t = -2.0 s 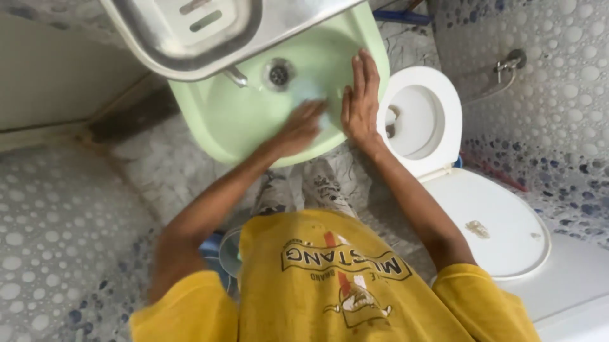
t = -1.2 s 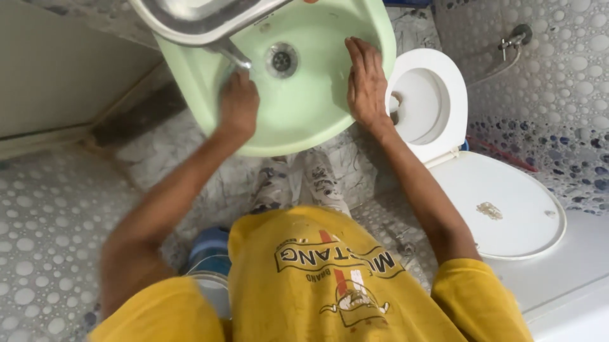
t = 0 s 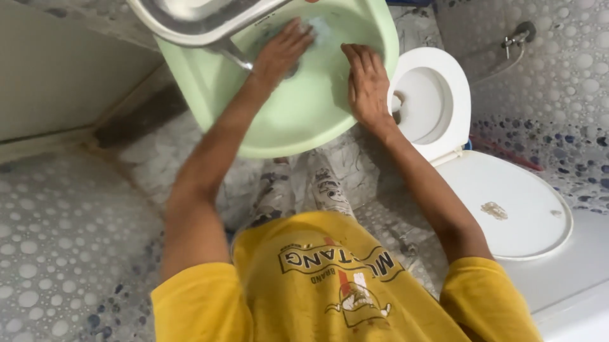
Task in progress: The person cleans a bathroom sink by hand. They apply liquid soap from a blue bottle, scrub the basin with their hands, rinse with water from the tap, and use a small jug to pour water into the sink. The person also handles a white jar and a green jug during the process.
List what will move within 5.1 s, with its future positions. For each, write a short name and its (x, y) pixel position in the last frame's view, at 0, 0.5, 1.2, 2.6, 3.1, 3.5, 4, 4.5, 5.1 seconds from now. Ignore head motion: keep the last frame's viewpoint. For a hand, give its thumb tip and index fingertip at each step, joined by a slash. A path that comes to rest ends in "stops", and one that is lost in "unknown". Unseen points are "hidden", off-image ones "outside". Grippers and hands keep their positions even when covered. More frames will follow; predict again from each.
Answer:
light blue cleaning cloth: (312, 32) (244, 55) (262, 126) (342, 107) (351, 87) (354, 84) (323, 37) (304, 31) (326, 33)
orange soap pump bottle: hidden outside outside (321, 18) (368, 41) (369, 42) (376, 61) (380, 64) (368, 27)
left hand: (286, 51)/(308, 33) (241, 83)/(247, 63) (274, 146)/(270, 134) (343, 131)/(344, 101) (357, 112)/(353, 85) (342, 88)/(349, 60) (328, 64)/(340, 47) (290, 43)/(284, 17) (324, 45)/(313, 20)
right hand: (357, 71)/(348, 42) (354, 75)/(345, 45) (353, 69)/(355, 41) (314, 22)/outside (359, 61)/outside (353, 46)/outside (362, 66)/outside (360, 77)/outside (348, 47)/outside

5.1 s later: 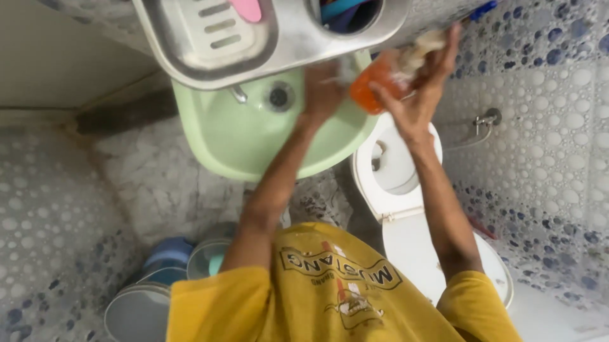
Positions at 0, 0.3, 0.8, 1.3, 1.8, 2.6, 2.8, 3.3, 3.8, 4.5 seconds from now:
light blue cleaning cloth: (341, 72) (371, 106) (348, 61) (290, 68) (223, 77) (253, 115) (316, 127) (331, 101) (287, 107) (287, 72)
orange soap pump bottle: (388, 78) (421, 73) (401, 52) (335, 13) (340, 14) (350, 12) stops
left hand: (336, 82)/(331, 59) (365, 123)/(387, 100) (338, 68)/(351, 42) (295, 53)/(302, 16) (225, 96)/(231, 72) (254, 131)/(248, 116) (312, 142)/(300, 141) (320, 129)/(325, 102) (276, 118)/(284, 95) (249, 102)/(251, 87)
right hand: (366, 90)/(449, 42) (407, 83)/(500, 38) (385, 64)/(470, 6) (326, 12)/outside (323, 14)/outside (335, 21)/outside (346, 65)/(389, 26) (337, 112)/(345, 84) (308, 116)/(300, 94) (281, 92)/(281, 82)

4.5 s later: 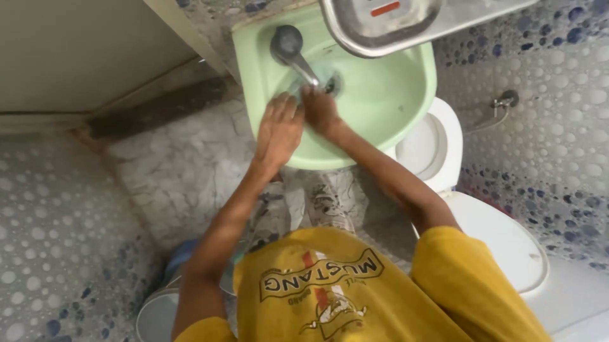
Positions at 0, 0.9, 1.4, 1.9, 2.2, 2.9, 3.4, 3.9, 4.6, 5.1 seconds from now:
light blue cleaning cloth: (316, 82) (328, 80) (359, 83) (396, 87) (431, 129) (487, 40) (484, 64) (355, 131) (348, 122) (308, 89)
left hand: (297, 120)/(298, 105) (293, 112)/(292, 98) (342, 127)/(345, 106) (379, 107)/(376, 104) (394, 145)/(399, 134) (434, 61)/(431, 57) (429, 73)/(434, 59) (330, 149)/(338, 136) (334, 122)/(345, 106) (303, 117)/(309, 101)
right hand: (309, 101)/(309, 91) (347, 102)/(345, 88) (326, 148)/(324, 136) (422, 120)/(440, 95) (474, 120)/(474, 95) (479, 118)/(477, 96) (471, 118)/(473, 99) (411, 108)/(407, 85) (304, 57)/(292, 23) (299, 39)/(294, 19)

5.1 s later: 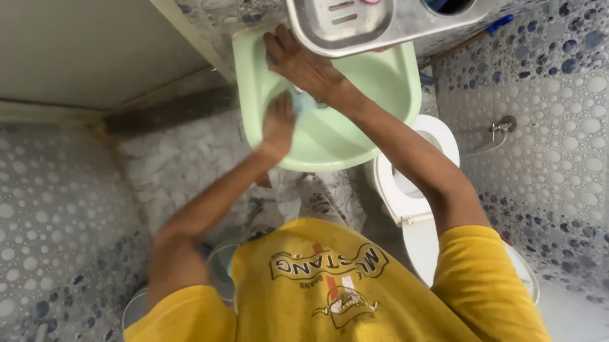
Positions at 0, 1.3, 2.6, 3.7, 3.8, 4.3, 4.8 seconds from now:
light blue cleaning cloth: (293, 105) (330, 124) (376, 117) (377, 209) (377, 209) hidden hidden
turquoise plastic jug: hidden hidden hidden (316, 238) (316, 238) (316, 238) (277, 236)
left hand: (297, 131)/(304, 116) (304, 143)/(311, 122) (349, 138)/(343, 113) (315, 157)/(309, 151) (285, 189)/(285, 184) (234, 194)/(230, 181) (225, 200)/(226, 194)
right hand: (287, 59)/(282, 41) (376, 144)/(379, 134) (388, 148)/(399, 128) (274, 180)/(286, 173) (267, 186)/(271, 177) (212, 214)/(222, 210) (195, 232)/(208, 227)

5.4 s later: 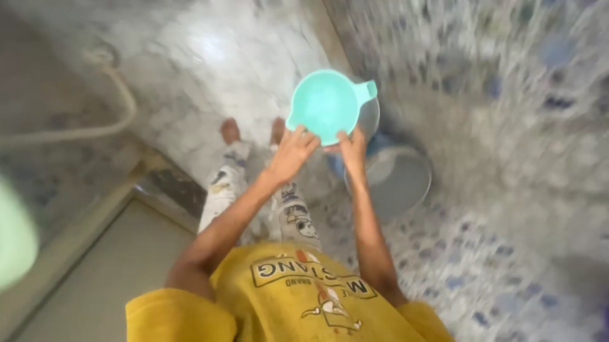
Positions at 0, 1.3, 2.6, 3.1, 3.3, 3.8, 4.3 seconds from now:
light blue cleaning cloth: hidden outside hidden hidden hidden hidden (206, 11)
turquoise plastic jug: (325, 106) outside hidden hidden hidden outside outside
left hand: (310, 150)/(317, 139) outside unknown
right hand: (339, 129)/(340, 115) outside unknown

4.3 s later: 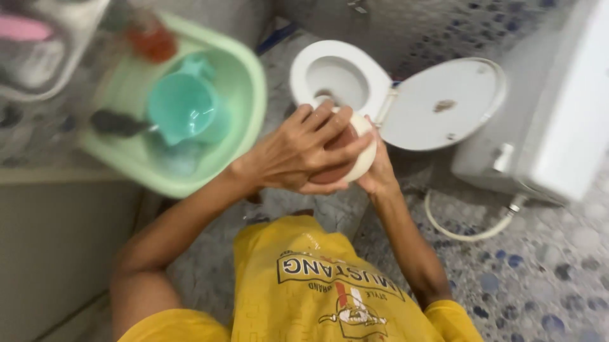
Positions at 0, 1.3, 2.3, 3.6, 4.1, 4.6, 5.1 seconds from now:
white plastic jar: (352, 147) (257, 118) (260, 113) (273, 180) (287, 124) (276, 80) (272, 84)
reddish-brown jar lid: (331, 152) (228, 118) (232, 113) (247, 215) (224, 162) (220, 115) (214, 115)
left hand: (351, 182)/(373, 133) (248, 128)/(228, 92) (250, 122)/(230, 84) (266, 224)/(260, 205) (249, 194)/(247, 180) (228, 141)/(227, 136) (226, 139)/(223, 132)
right hand: (372, 118)/(341, 111) (277, 100)/(256, 98) (279, 94)/(260, 92) (283, 139)/(260, 150) (316, 97)/(291, 99) (306, 46)/(290, 43) (297, 51)/(284, 41)

